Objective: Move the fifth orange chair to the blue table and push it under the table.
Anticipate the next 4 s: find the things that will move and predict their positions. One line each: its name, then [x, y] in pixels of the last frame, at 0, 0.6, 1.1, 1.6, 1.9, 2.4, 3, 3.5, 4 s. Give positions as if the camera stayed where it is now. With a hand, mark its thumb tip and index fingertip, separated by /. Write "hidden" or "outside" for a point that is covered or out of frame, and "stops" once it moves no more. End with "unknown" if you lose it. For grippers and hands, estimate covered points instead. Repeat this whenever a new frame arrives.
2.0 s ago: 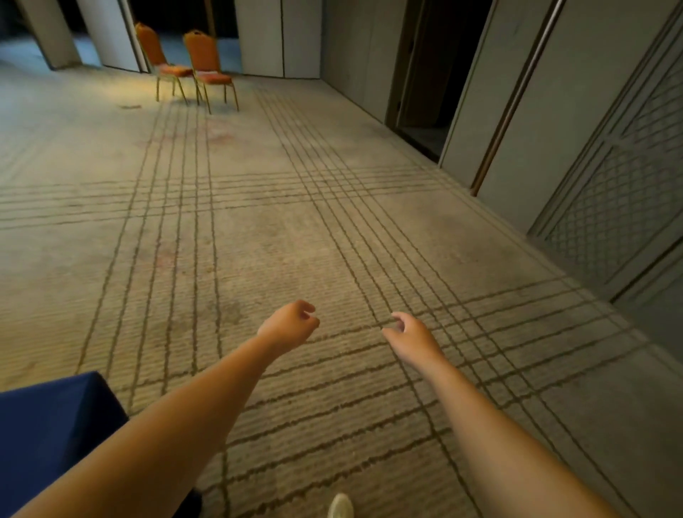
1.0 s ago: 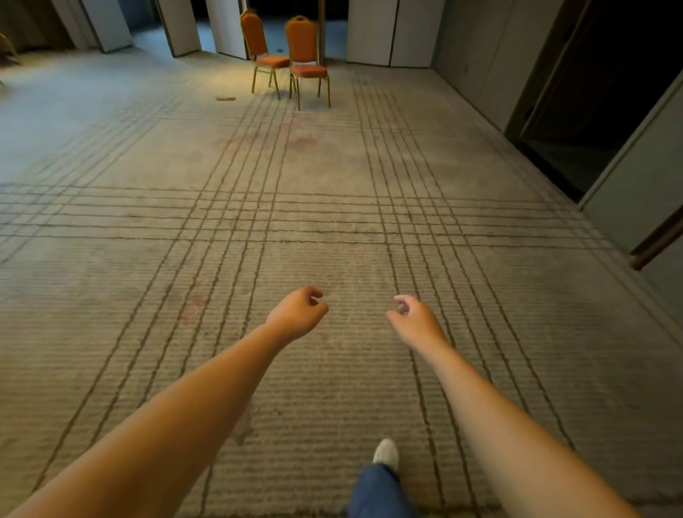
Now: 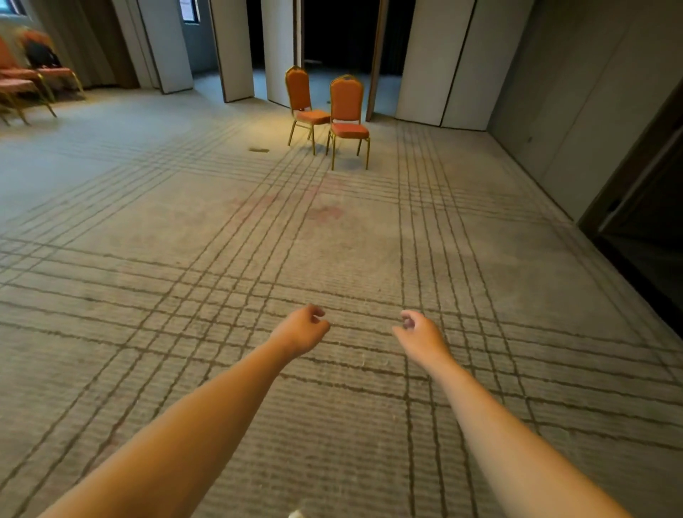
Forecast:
left hand: [330, 319]/[323, 312] [361, 193]/[355, 194] [371, 153]/[366, 154] [373, 126]/[371, 128] [370, 113]/[367, 114] [372, 102]/[369, 104] [373, 91]/[371, 93] [373, 85]/[370, 87] [360, 84]/[357, 86]
right hand: [392, 323]/[399, 310] [395, 195]/[400, 194] [399, 153]/[402, 153] [394, 129]/[397, 131] [386, 114]/[388, 116] [387, 100]/[389, 102] [385, 90]/[386, 91] [381, 82]/[381, 83] [367, 81]/[366, 82]

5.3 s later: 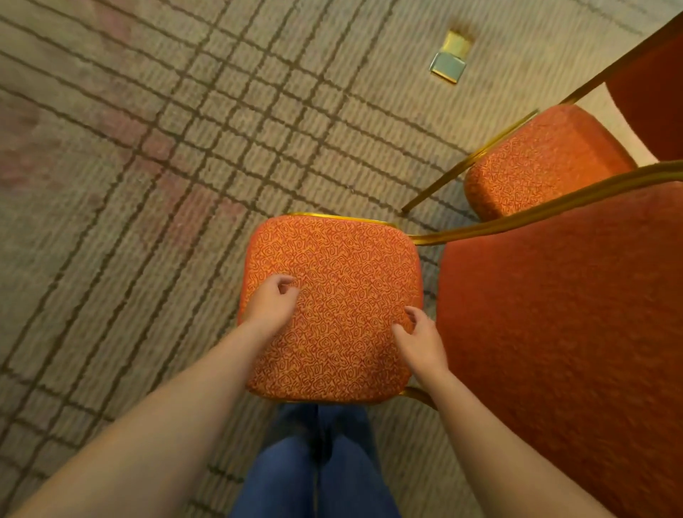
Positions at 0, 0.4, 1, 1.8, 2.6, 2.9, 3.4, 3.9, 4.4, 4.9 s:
orange chair with gold frame: [384, 310] [384, 310] [376, 306] [374, 302] [375, 306] [384, 305] [417, 281] [446, 291] [435, 267] [371, 202]
left hand: [296, 287]/[295, 281] [272, 279]/[246, 265] [257, 280]/[234, 282] [237, 274]/[235, 293] [232, 274]/[229, 298] [224, 271]/[223, 296] [175, 225]/[187, 260] [95, 228]/[128, 277] outside/[69, 294] outside
right hand: [394, 322]/[406, 305] [395, 310]/[413, 295] [413, 295]/[414, 299] [420, 289]/[405, 297] [423, 283]/[399, 294] [434, 280]/[407, 292] [496, 242]/[448, 261] [543, 229]/[502, 242] [541, 196]/[473, 217] [469, 109]/[407, 162]

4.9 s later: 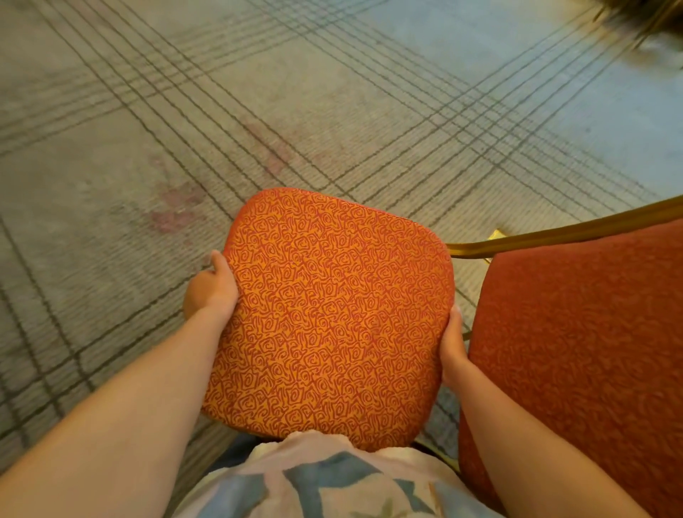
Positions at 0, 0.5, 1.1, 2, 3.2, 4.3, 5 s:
orange chair with gold frame: [393, 329] [325, 213] [274, 112] [162, 11] outside outside outside
left hand: [213, 253]/[212, 286] [142, 150]/[155, 189] [135, 57]/[137, 114] outside/[50, 32] outside outside outside
right hand: [457, 300]/[422, 314] [379, 192]/[359, 200] [311, 88]/[300, 109] outside/[188, 17] outside outside outside

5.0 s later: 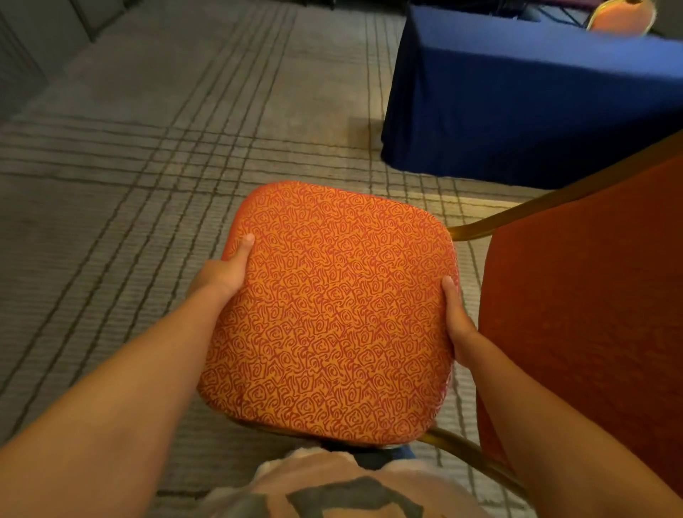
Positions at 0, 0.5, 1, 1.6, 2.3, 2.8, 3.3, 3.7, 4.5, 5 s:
orange chair with gold frame: [395, 318] [384, 177] [346, 115] [324, 45] [323, 6] outside outside outside outside outside
left hand: [250, 235]/[225, 273] [277, 125]/[259, 164] [264, 68]/[250, 102] [257, 5]/[247, 37] outside/[260, 1] outside outside outside outside outside
right hand: [444, 271]/[426, 286] [412, 137]/[400, 167] [370, 95]/[363, 119] [342, 18]/[344, 48] outside/[341, 16] outside outside outside outside outside/[470, 2]

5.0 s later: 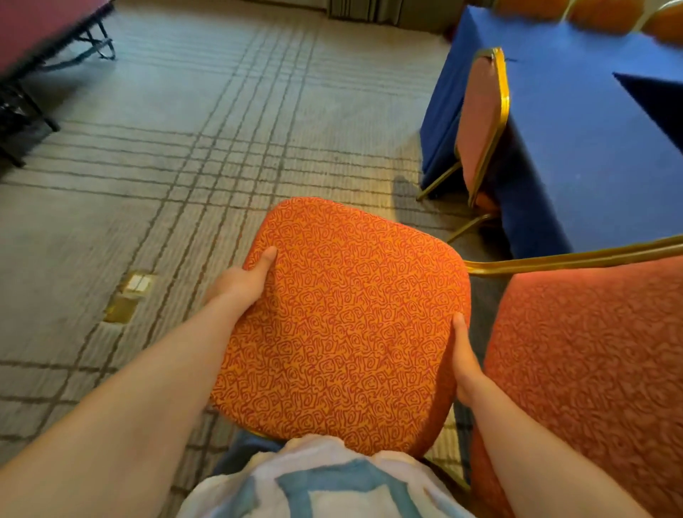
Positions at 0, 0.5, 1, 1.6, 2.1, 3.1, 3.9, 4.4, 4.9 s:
orange chair with gold frame: [406, 337] [422, 232] [465, 208] [443, 208] [398, 196] [335, 245] [328, 258] [327, 253] [327, 253]
left hand: [273, 247]/[244, 281] [357, 110]/[329, 144] [447, 102]/[415, 126] [499, 138]/[467, 151] [500, 153]/[480, 168] [421, 248]/[420, 247] [402, 266]/[418, 272] [377, 232]/[387, 242] [373, 170]/[374, 163]
right hand: [456, 318]/[432, 335] [476, 216]/[452, 249] [520, 197]/[489, 233] [491, 201]/[465, 234] [411, 190]/[393, 218] [325, 244]/[319, 257] [312, 255]/[310, 260] [332, 218]/[330, 215] [344, 164]/[342, 172]

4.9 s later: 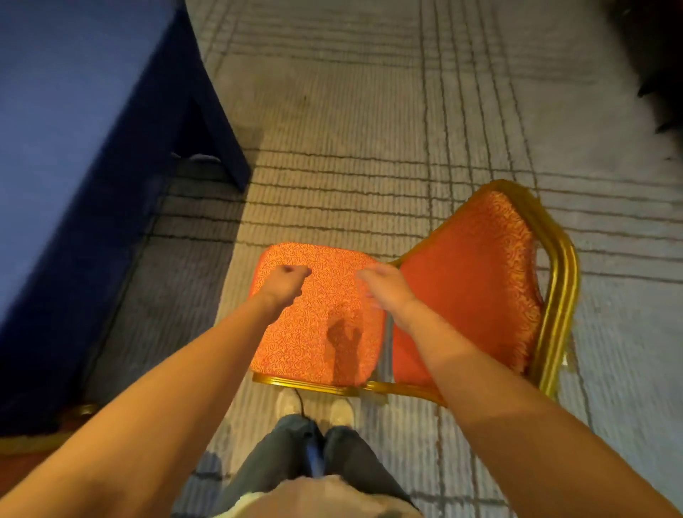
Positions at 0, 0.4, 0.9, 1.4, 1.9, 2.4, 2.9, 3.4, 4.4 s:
orange chair with gold frame: [352, 320] [352, 320] [352, 320] [352, 320] [352, 320] [352, 320] [350, 310] [349, 313] [280, 297]
left hand: [309, 269]/[306, 279] [317, 263]/[316, 271] [407, 310]/[410, 315] [514, 268]/[520, 279] [480, 261]/[486, 272] [426, 290]/[441, 296] [427, 339]/[416, 355] [425, 349]/[427, 385] [308, 327]/[312, 360]
right hand: [355, 273]/[356, 270] [368, 260]/[366, 249] [470, 284]/[465, 272] [548, 232]/[529, 225] [505, 226]/[508, 231] [449, 249]/[458, 236] [429, 259]/[423, 256] [425, 259]/[421, 252] [324, 230]/[338, 225]

